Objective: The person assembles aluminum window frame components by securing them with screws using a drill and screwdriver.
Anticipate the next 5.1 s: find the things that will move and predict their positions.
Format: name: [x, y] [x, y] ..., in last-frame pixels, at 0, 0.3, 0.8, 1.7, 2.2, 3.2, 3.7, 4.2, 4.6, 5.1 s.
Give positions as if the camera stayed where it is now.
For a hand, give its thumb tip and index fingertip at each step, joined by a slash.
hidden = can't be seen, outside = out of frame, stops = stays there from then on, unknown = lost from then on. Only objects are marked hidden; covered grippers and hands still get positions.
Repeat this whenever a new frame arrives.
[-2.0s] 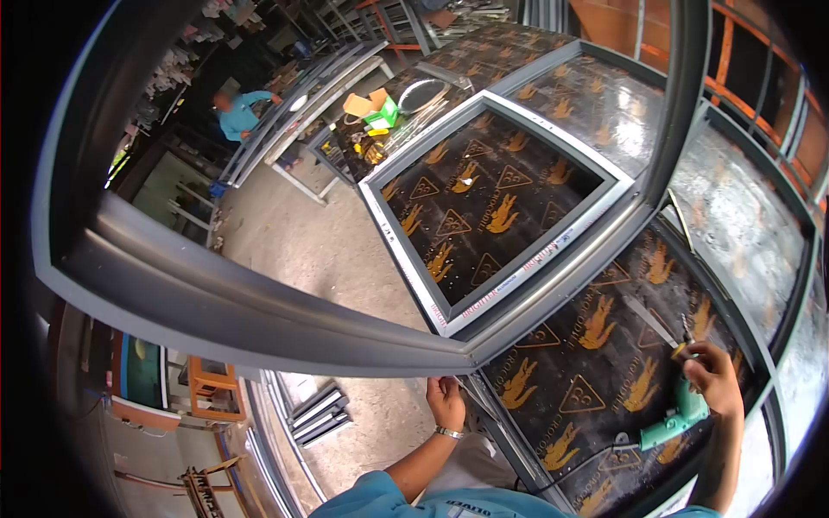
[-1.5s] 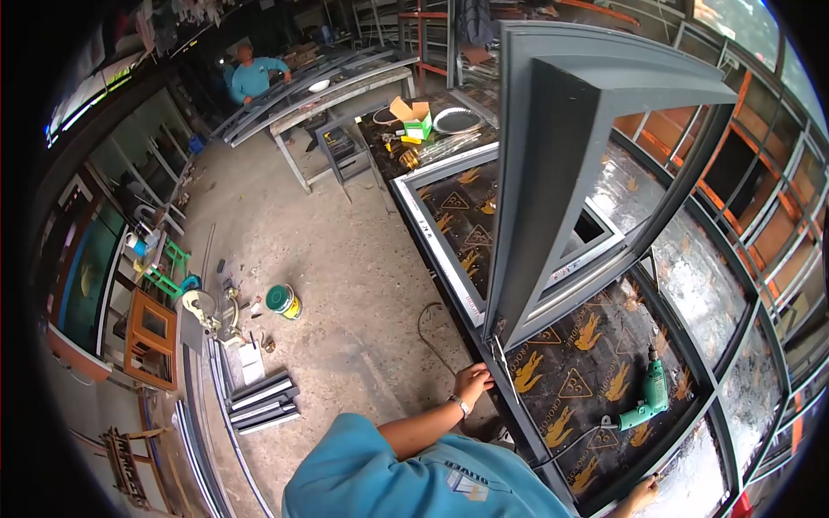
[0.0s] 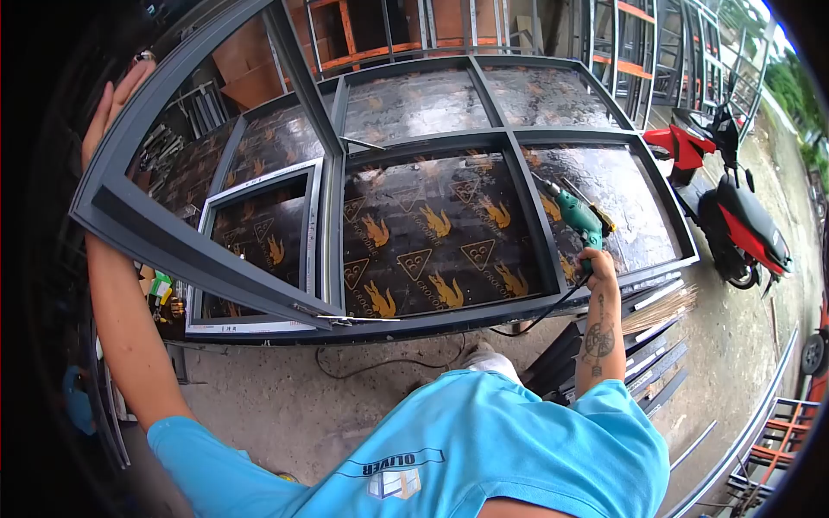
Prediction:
green electric drill: [580, 219] [606, 228] [602, 220] stops
gray aluminum window sash with white tape: [223, 155] [238, 151] [446, 211] [437, 227] [423, 239] [433, 182] [267, 161] [292, 207] [272, 193] [261, 144]
left hand: [111, 87]/[146, 63] [174, 43]/[218, 31] [564, 225]/[556, 196] [552, 249]/[542, 226] [530, 295]/[518, 284] [535, 210]/[491, 231] [252, 141]/[258, 183] [215, 167]/[242, 195] [221, 115]/[231, 125] outside
right hand: [580, 253]/[584, 251] [600, 247]/[604, 248] [609, 245]/[621, 242] [603, 248]/[609, 238] [529, 244]/[546, 220] [524, 96]/[513, 101] [499, 27]/[471, 36] [426, 208]/[424, 207] [354, 290]/[343, 290] [353, 290]/[348, 291]

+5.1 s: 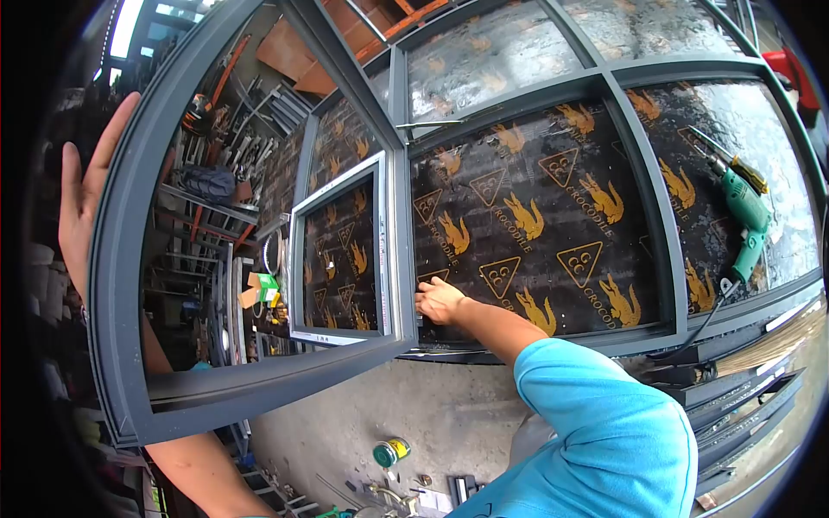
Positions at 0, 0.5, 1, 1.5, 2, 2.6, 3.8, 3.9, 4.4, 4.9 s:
gray aluminum window sash with white tape: [253, 214] [281, 199] [527, 211] [523, 222] [515, 225] stops
small metal spacer: hidden [456, 283] [808, 331] [795, 352] [579, 404] [555, 469] [540, 468] [544, 464] [561, 408] [552, 431]
left hand: [78, 151]/[138, 102] [107, 103]/[192, 45] [687, 201]/[654, 162] [678, 222]/[651, 187] [395, 412]/[394, 401] [395, 380]/[382, 359] [386, 299]/[375, 275] [386, 264]/[376, 240] [393, 164]/[378, 152] [394, 208]/[380, 189]
right hand: [426, 311]/[424, 311] [475, 284]/[472, 278] [800, 343]/[802, 342] [787, 367]/[789, 367] [573, 417]/[580, 414] [549, 479]/[555, 476] [533, 477]/[539, 475] [538, 471]/[543, 470] [556, 416]/[559, 415] [548, 438]/[550, 438]

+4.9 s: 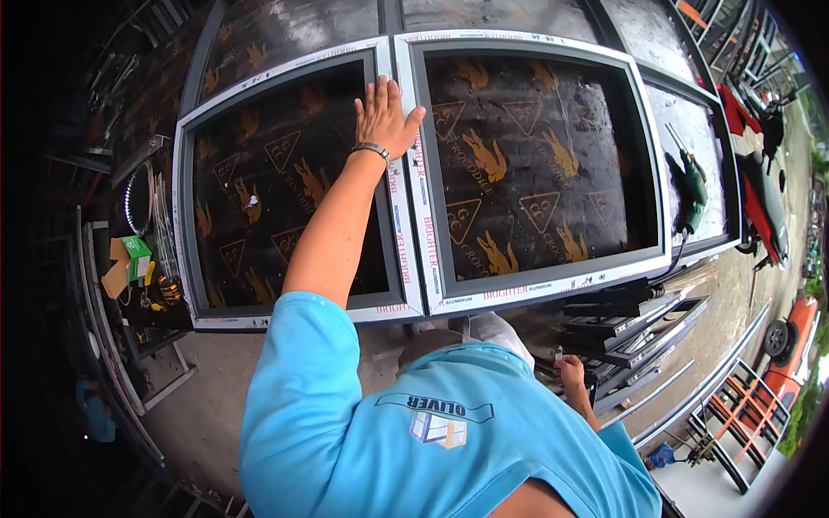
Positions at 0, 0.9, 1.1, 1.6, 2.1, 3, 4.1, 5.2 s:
small metal spacer: [558, 354] [540, 403] [529, 401] [523, 410] [531, 406] [683, 201] hidden hidden
left hand: [421, 113]/[389, 83] [430, 332]/[413, 295] [432, 331]/[416, 293] [430, 331]/[421, 296] [443, 331]/[420, 285] [437, 54]/[399, 30] [427, 246]/[384, 241] [417, 250]/[379, 247]
right hand: [558, 361]/[557, 360] [536, 409]/[544, 399] [528, 409]/[535, 398] [517, 418]/[527, 403] [528, 414]/[535, 403] [683, 210]/[685, 202] [660, 227]/[678, 218] [670, 207]/[667, 215]

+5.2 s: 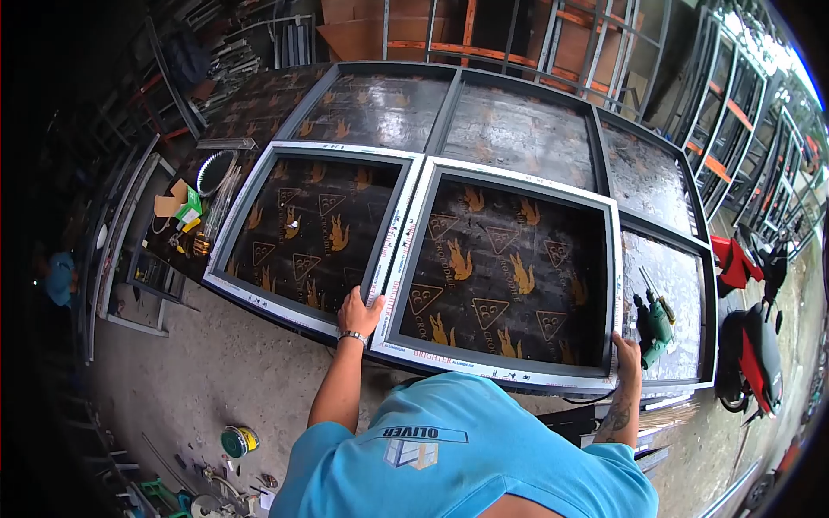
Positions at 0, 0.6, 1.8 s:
gray aluminum window sash with white tape: [505, 272] [522, 253] [511, 123]
left hand: [382, 298]/[359, 288] [359, 298]/[357, 286] [369, 304]/[352, 284]
right hand: [616, 333]/[616, 343] [697, 280]/[693, 255] outside

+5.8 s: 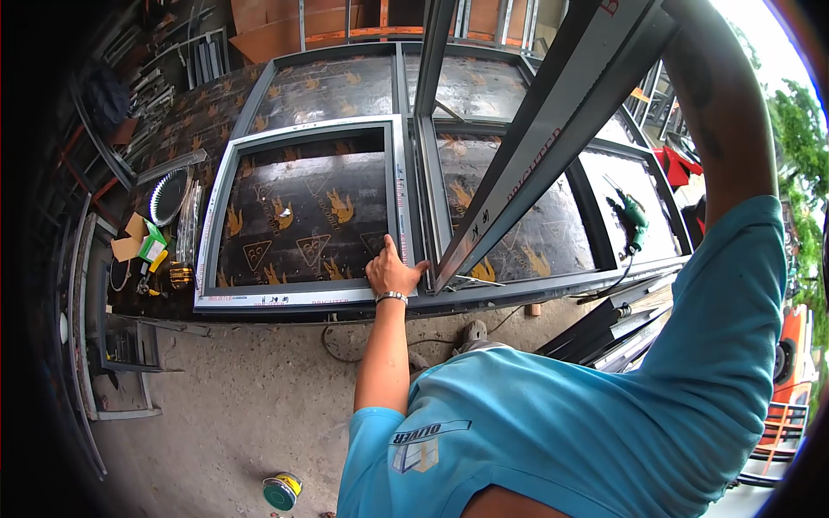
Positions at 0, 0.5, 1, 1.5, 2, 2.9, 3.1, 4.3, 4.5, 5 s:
gray aluminum window sash with white tape: hidden hidden [569, 117] [584, 160] [540, 197] [513, 199] [513, 204] [506, 202] stops

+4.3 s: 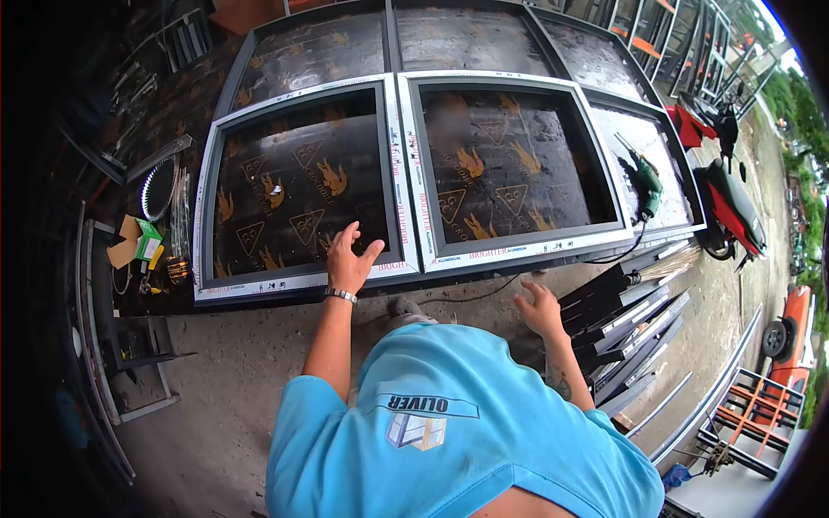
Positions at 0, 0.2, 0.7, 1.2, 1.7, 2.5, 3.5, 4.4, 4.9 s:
green electric drill: [648, 181] [648, 181] [648, 181] [648, 181] [648, 181] [648, 181] [646, 176] [640, 201] [489, 201]
left hand: [379, 243]/[354, 224] [347, 316]/[329, 307] [374, 413]/[369, 415] [376, 403]/[371, 401] [374, 350]/[372, 345] [426, 272]/[421, 219] [450, 231]/[413, 206] [443, 247]/[413, 220] [413, 326]/[404, 309]
right hand: [517, 300]/[524, 286] [489, 361]/[492, 344] [512, 433]/[516, 429] [499, 426]/[503, 417] [512, 401]/[518, 394] [492, 244]/[494, 233] [642, 200]/[660, 193] [635, 234]/[640, 218] [497, 246]/[498, 233]

